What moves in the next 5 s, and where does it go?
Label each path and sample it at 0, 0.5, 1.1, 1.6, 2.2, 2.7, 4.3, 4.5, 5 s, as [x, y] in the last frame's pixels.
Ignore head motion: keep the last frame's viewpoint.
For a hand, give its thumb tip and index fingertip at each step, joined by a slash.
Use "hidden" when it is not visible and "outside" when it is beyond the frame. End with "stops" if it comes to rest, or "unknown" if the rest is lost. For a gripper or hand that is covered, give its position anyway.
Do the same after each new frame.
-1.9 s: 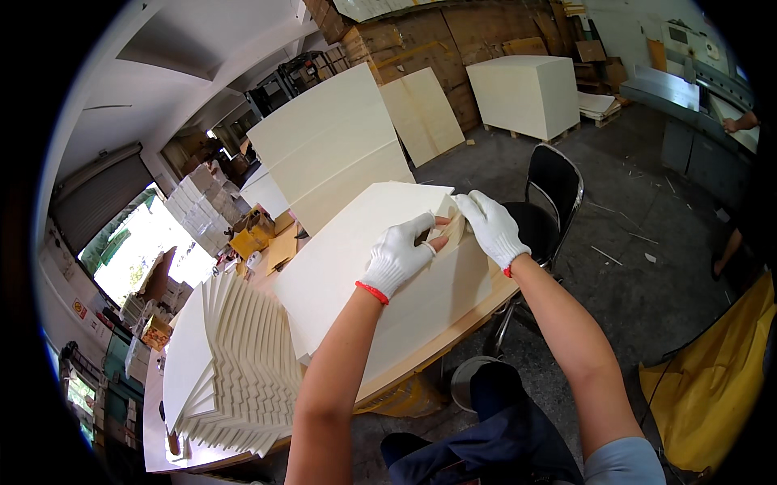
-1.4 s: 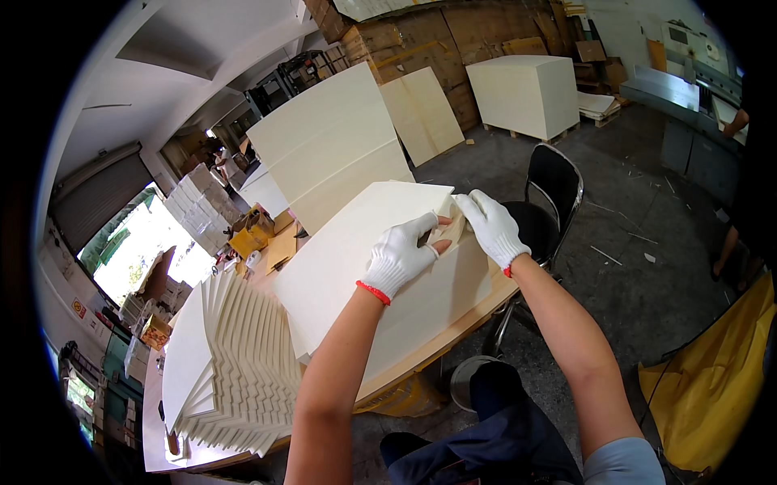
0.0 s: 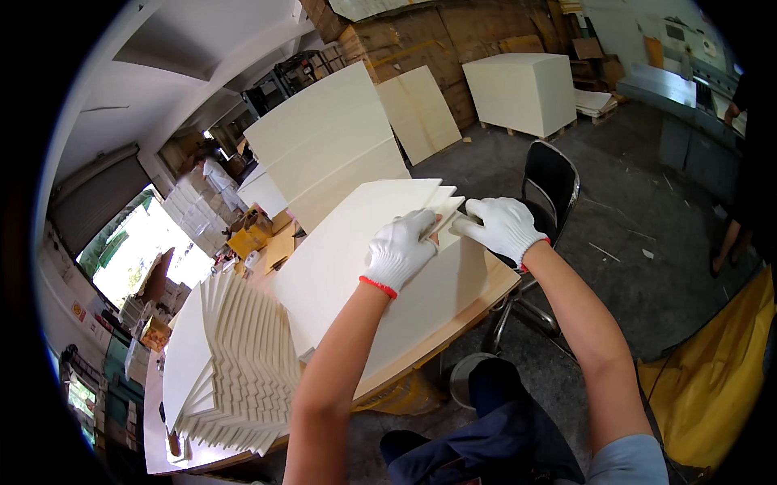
bunch of cream paper sheets: [344, 249] [343, 244] [342, 245] [342, 244] [343, 245] [343, 247] [226, 339] [136, 317] [177, 347]
left hand: [431, 235]/[436, 218] [439, 234]/[436, 222] [432, 235]/[433, 218] [435, 231]/[438, 217] [437, 232]/[438, 222] [444, 238]/[444, 221] [234, 421]/[231, 401] [155, 381]/[154, 366] [177, 378]/[175, 369]
right hand: [458, 225]/[477, 219] [457, 194]/[464, 213] [456, 195]/[463, 209] [456, 196]/[462, 208] [457, 196]/[462, 207] [457, 198]/[464, 208] [346, 231]/[338, 222] [184, 360]/[196, 359] [199, 345]/[204, 352]

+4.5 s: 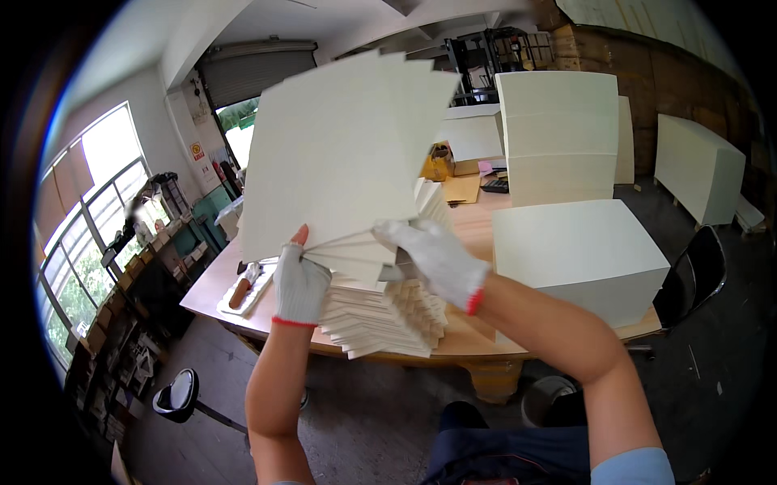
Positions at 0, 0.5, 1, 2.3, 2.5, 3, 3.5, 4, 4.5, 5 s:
bunch of cream paper sheets: [334, 164] [346, 216] [353, 220] stops
left hand: [302, 233]/[307, 220] [318, 245]/[318, 235] [356, 335]/[368, 306] [628, 261]/[629, 242] [627, 255]/[631, 239] [629, 262]/[634, 243] [628, 249]/[634, 241] [627, 251]/[637, 240] [632, 265]/[635, 248] [626, 260]/[636, 242]
right hand: [382, 229]/[381, 237] [383, 226]/[377, 235] [526, 344]/[515, 346] [662, 228]/[653, 241] stops

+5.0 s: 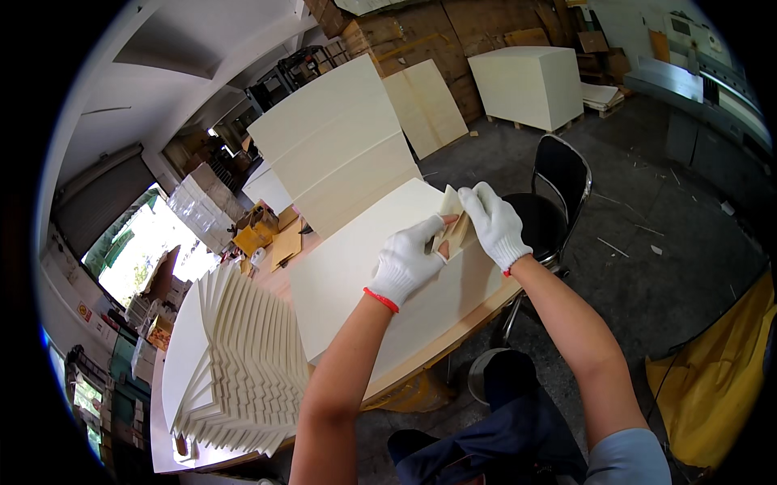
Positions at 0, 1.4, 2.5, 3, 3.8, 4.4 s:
right hand: [466, 191]/[472, 203] [469, 189]/[474, 205] [469, 194]/[473, 204] [469, 196]/[475, 207] [470, 200]/[474, 211] [474, 228]/[490, 222]

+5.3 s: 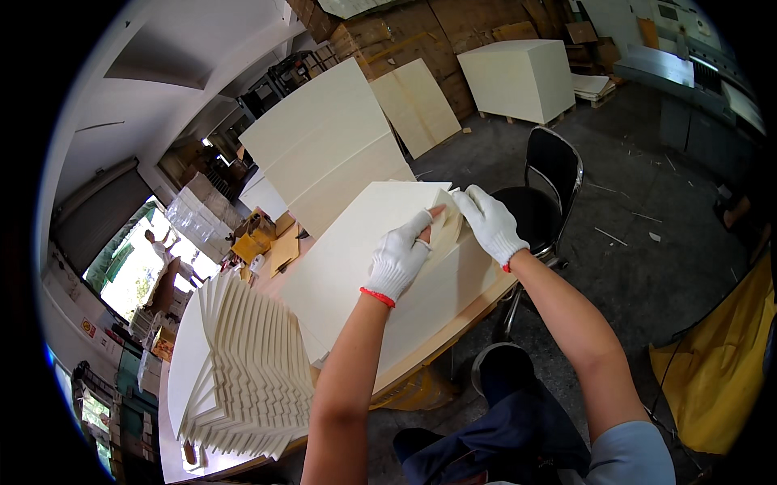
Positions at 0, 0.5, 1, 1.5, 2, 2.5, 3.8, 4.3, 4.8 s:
left hand: [433, 232]/[436, 216] [440, 238]/[441, 224] [446, 243]/[441, 223] [434, 237]/[435, 211] [441, 227]/[435, 204] [432, 230]/[440, 219] [445, 239]/[444, 222] [447, 244]/[447, 221] [445, 234]/[448, 211]
right hand: [458, 193]/[466, 207] [460, 192]/[466, 206] [460, 194]/[467, 207] [461, 196]/[467, 208] [460, 196]/[463, 210] [458, 216]/[468, 207] [461, 196]/[467, 206] [461, 197]/[468, 206] [458, 194]/[448, 197]

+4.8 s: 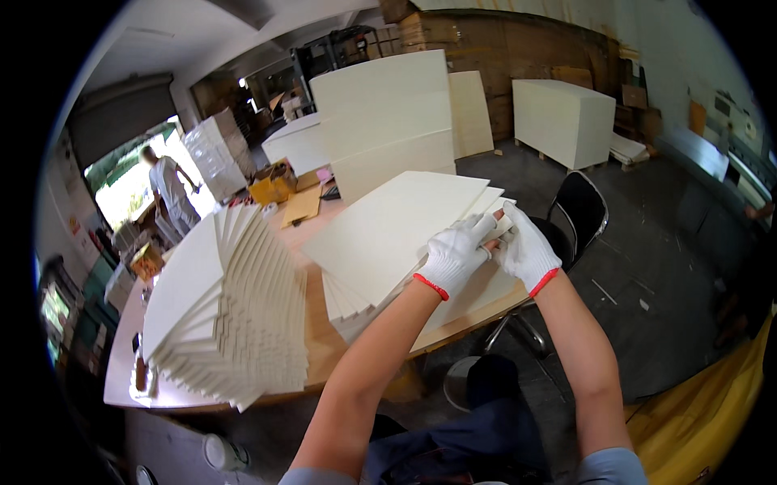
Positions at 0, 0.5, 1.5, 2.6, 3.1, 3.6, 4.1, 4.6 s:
bunch of cream paper sheets: [395, 230] [405, 231] [140, 221] [176, 271] stops
left hand: [487, 235]/[495, 215] [390, 326]/[411, 319] [150, 301]/[152, 283] [160, 304]/[166, 297] [242, 388]/[234, 356] [461, 239]/[466, 230] [470, 241]/[475, 227] [475, 234]/[475, 215]
right hand: [506, 204]/[494, 205] [470, 244]/[463, 241] [189, 251]/[197, 250] [402, 314]/[393, 322] [491, 276]/[478, 279] [500, 234]/[518, 238] [504, 203]/[503, 221] [506, 204]/[505, 219]

